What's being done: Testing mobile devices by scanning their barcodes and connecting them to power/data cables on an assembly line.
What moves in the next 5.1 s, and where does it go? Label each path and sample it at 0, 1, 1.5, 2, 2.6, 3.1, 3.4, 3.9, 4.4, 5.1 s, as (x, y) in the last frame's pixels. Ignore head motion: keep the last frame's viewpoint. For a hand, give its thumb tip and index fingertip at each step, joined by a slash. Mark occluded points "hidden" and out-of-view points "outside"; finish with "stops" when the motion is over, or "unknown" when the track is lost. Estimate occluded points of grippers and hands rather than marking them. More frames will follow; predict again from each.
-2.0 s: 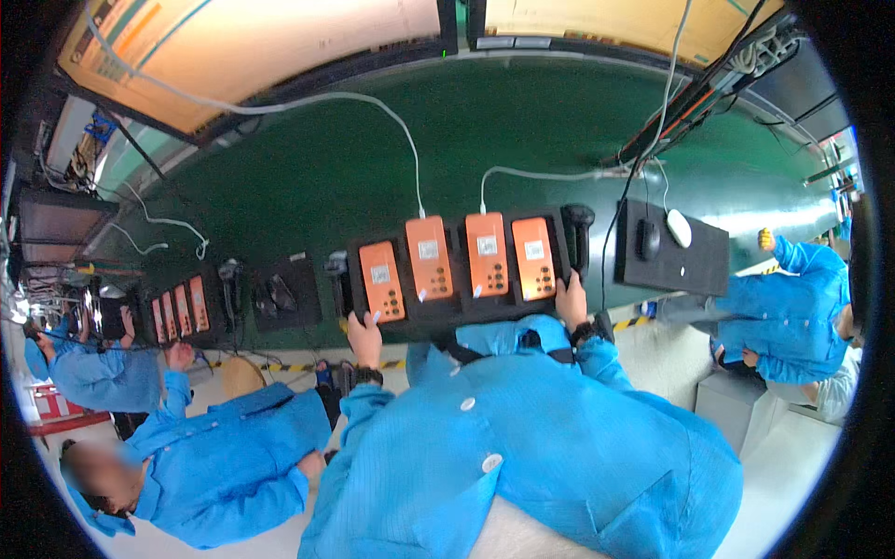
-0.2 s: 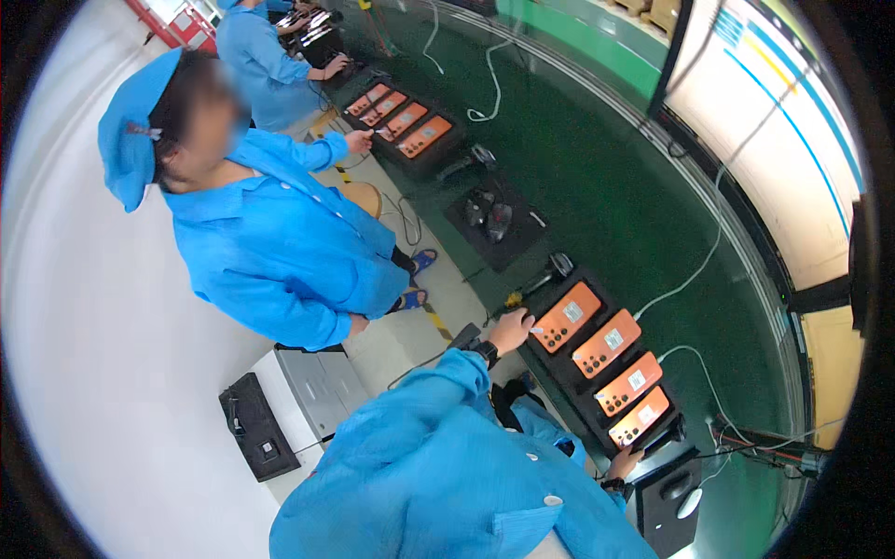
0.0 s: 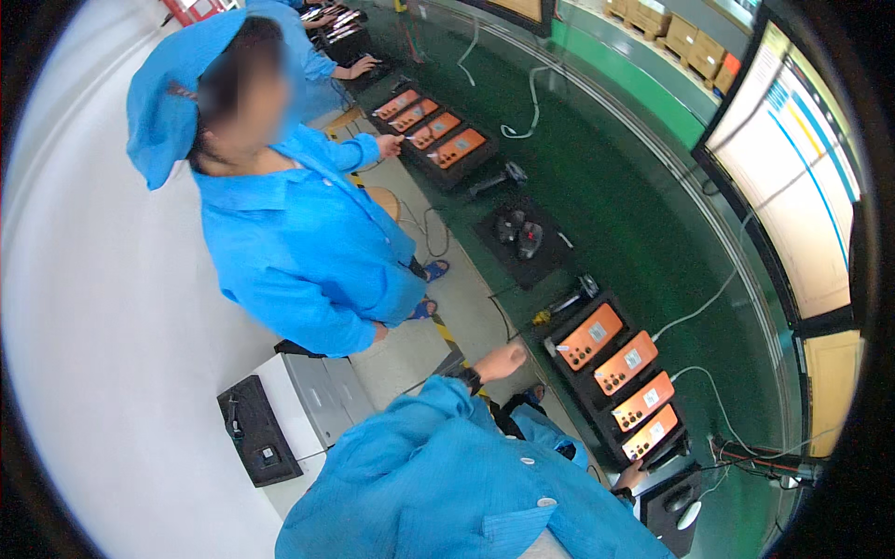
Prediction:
left hand: (526, 357)/(521, 355) (455, 367)/(454, 368) (448, 375)/(448, 378) (439, 397)/(440, 400) (491, 397)/(487, 397) (543, 338)/(525, 326) (561, 325)/(541, 312) (564, 317)/(545, 305) (564, 317)/(543, 300) (560, 313)/(540, 294)

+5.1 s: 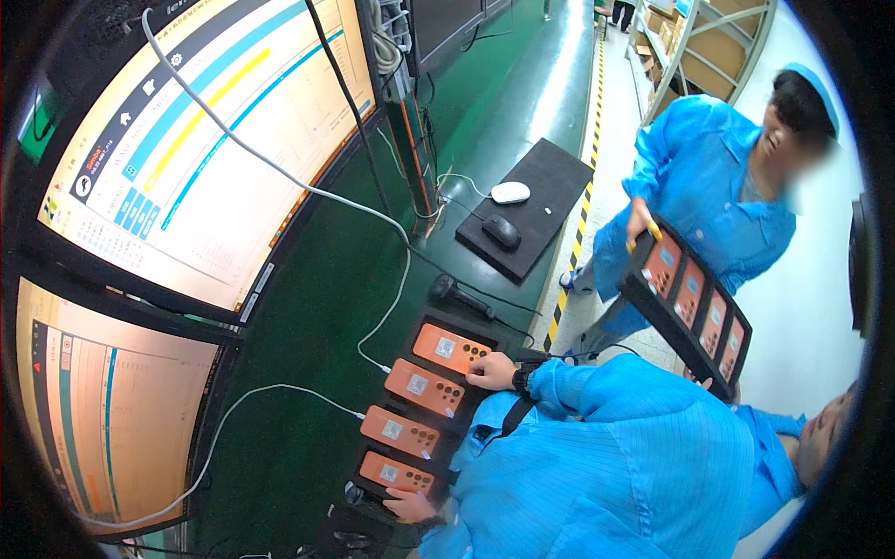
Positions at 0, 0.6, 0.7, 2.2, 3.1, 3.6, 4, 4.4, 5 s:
left hand: (389, 487)/(385, 501) (388, 493)/(389, 504) (388, 492)/(391, 502) (429, 495)/(426, 499) (498, 550)/(500, 543) outside/(482, 557) outside outside outside
right hand: (468, 377)/(475, 377) (468, 380)/(472, 377) (468, 380)/(472, 377) (475, 357)/(484, 362) (445, 532)/(449, 523) outside outside outside (420, 558)/(434, 554)

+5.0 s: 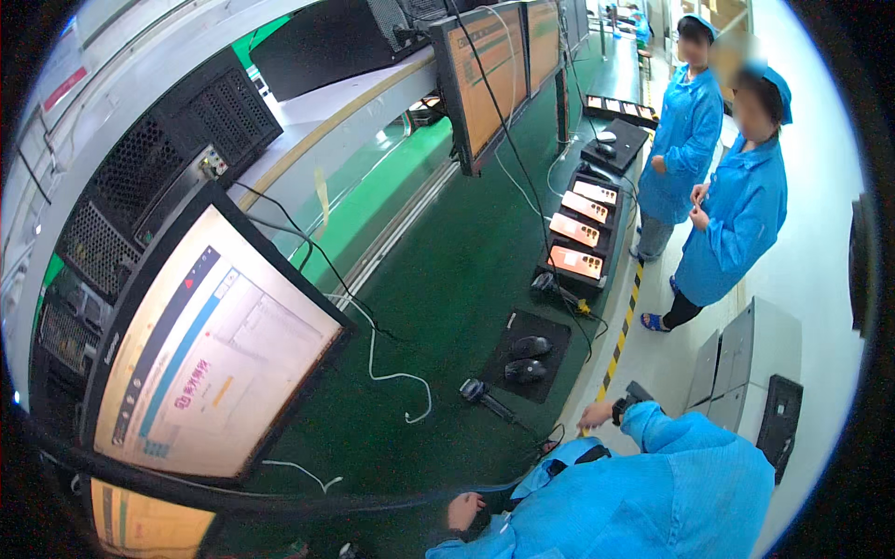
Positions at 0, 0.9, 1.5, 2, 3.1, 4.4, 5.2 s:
left hand: (474, 499)/(479, 501) (509, 486)/(509, 486) (465, 491)/(465, 490) (467, 495)/(461, 499) (396, 470)/(406, 472) (407, 472)/(414, 475) unknown
right hand: (570, 425)/(580, 427) (619, 397)/(615, 395) (574, 454)/(574, 448) (443, 495)/(443, 490) (402, 469)/(408, 466) stops

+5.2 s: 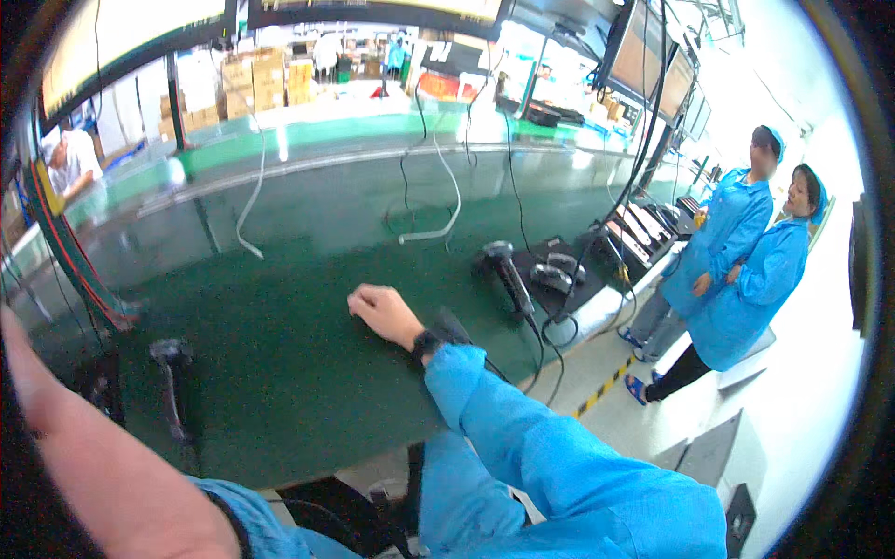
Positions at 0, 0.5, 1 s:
right hand: (352, 298)/(357, 307) (352, 312)/(356, 316) (361, 319)/(365, 325)

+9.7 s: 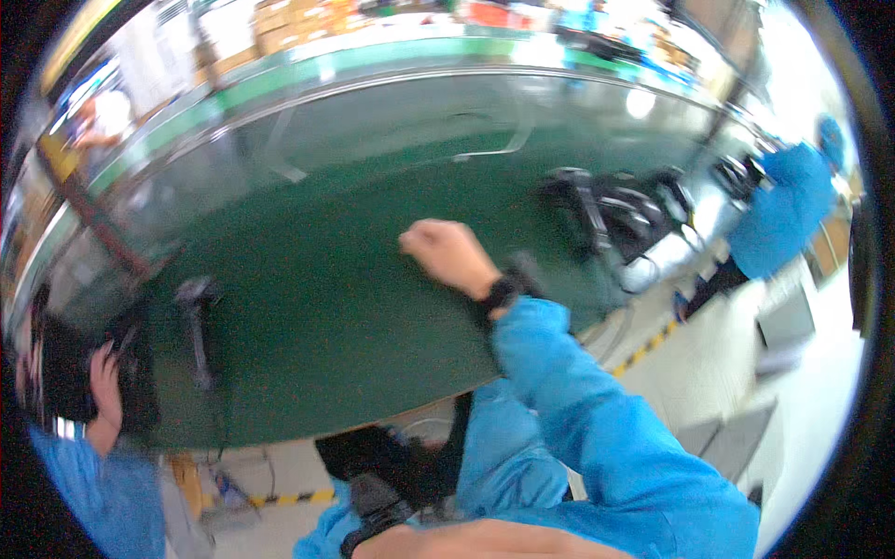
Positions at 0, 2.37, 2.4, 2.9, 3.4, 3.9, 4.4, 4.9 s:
right hand: (407, 240)/(413, 243) (422, 241)/(428, 250) (420, 239)/(427, 246) (423, 256)/(429, 261) (427, 239)/(432, 247) (435, 245)/(442, 252) stops

